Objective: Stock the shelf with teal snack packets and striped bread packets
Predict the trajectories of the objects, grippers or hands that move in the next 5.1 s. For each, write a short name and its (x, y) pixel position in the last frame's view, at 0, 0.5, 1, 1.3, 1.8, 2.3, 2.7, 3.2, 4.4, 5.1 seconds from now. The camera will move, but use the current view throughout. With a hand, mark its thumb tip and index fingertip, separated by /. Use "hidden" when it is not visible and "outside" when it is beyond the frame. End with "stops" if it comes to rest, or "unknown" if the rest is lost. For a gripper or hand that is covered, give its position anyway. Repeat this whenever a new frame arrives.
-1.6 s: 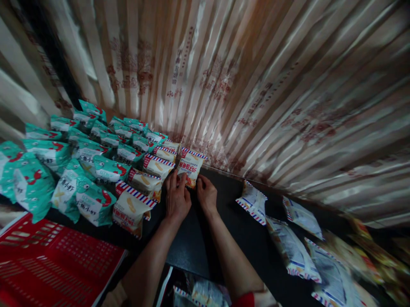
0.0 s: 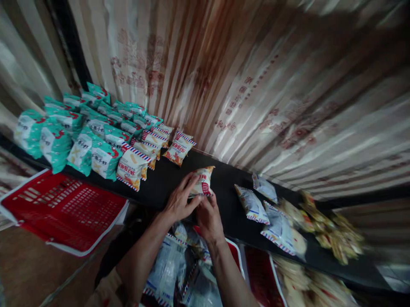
striped bread packet: (202, 182) (199, 193) (195, 215) (203, 190) (189, 173) (179, 154) (178, 154) (177, 154) (173, 156) (173, 156)
left hand: (198, 196)/(199, 176) (183, 197)/(198, 190) (182, 200)/(197, 197) (188, 169)/(193, 163) (185, 170)/(186, 158) (172, 164)/(176, 155) (173, 165)/(177, 158) (171, 168)/(176, 160) outside outside
right hand: (203, 198)/(207, 191) (226, 194)/(208, 195) unknown

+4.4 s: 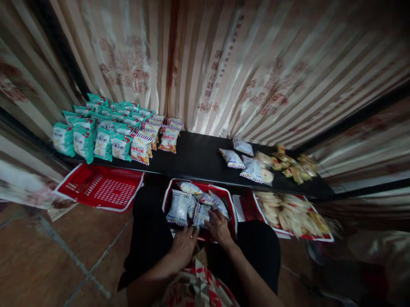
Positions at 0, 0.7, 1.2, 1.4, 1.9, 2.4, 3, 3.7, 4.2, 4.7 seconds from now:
striped bread packet: hidden hidden hidden (191, 196) (195, 193) (191, 192) (190, 183) (176, 159) (168, 143) (166, 139)
left hand: (193, 244)/(198, 234) (186, 249)/(183, 238) (181, 245)/(182, 245) (182, 248)/(184, 246) (180, 252)/(182, 250) (178, 241)/(184, 242) (172, 188)/(171, 190) (169, 169)/(167, 163) (165, 164)/(163, 152) (163, 164)/(163, 151)

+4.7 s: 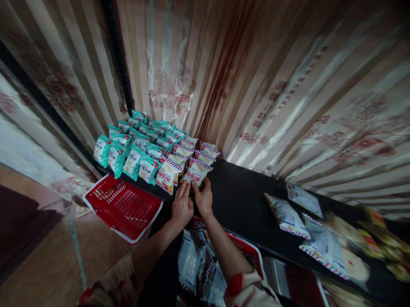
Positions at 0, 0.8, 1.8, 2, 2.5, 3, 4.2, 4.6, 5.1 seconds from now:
striped bread packet: hidden hidden (194, 254) (196, 261) (194, 269) (190, 277) (198, 233) (199, 216) (197, 190)
left hand: (188, 200)/(191, 184) (189, 198)/(189, 182) (194, 281)/(191, 252) (196, 279)/(193, 248) (185, 264)/(196, 250) (182, 262)/(195, 263) (194, 232)/(195, 223) (191, 213)/(191, 206) (184, 216)/(188, 200)
right hand: (194, 182)/(202, 176) (194, 183)/(204, 174) (201, 272)/(200, 254) (206, 270)/(203, 254) (215, 275)/(207, 266) (205, 279)/(212, 246) (195, 247)/(195, 228) (198, 226)/(198, 217) (192, 198)/(198, 193)

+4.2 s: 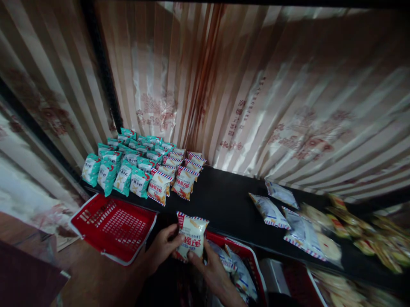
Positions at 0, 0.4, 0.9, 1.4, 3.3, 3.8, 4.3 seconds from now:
striped bread packet: (184, 182) (184, 182) (184, 182) (184, 182) hidden (191, 166) (190, 167)
striped bread packet: (191, 238) (191, 221) (187, 196) (184, 191) (180, 190) stops
left hand: (187, 236)/(188, 229) (183, 220)/(183, 213) (177, 224)/(180, 208) (173, 218)/(176, 203) (178, 215)/(179, 199) stops
right hand: (189, 251)/(189, 234) (190, 230)/(190, 223) (184, 205)/(189, 200) (180, 201)/(186, 199) unknown

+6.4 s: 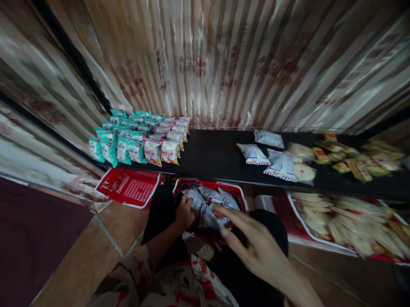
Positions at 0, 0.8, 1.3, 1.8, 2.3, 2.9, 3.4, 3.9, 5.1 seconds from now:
striped bread packet: hidden (211, 191) (218, 195) (216, 182) (217, 156) (208, 127) (200, 121) (197, 121) (196, 128)
left hand: (189, 207)/(193, 199) (205, 199)/(207, 189) (209, 200)/(209, 191) (207, 183)/(206, 179) (210, 161)/(207, 161) (206, 141)/(206, 136) (202, 132)/(200, 129) (200, 132)/(199, 129) (184, 202)/(184, 194)
right hand: (218, 229)/(211, 216) (215, 194)/(210, 189) (223, 192)/(218, 187) (225, 186)/(225, 177) (218, 165)/(217, 164) (210, 137)/(211, 137) (203, 129)/(205, 129) (202, 129)/(204, 129) (191, 211)/(191, 196)

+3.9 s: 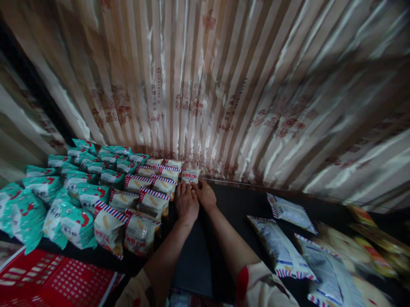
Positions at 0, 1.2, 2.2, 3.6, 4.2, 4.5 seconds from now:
left hand: (192, 191)/(191, 183) outside outside outside outside outside
right hand: (194, 183)/(197, 182) outside outside outside outside outside

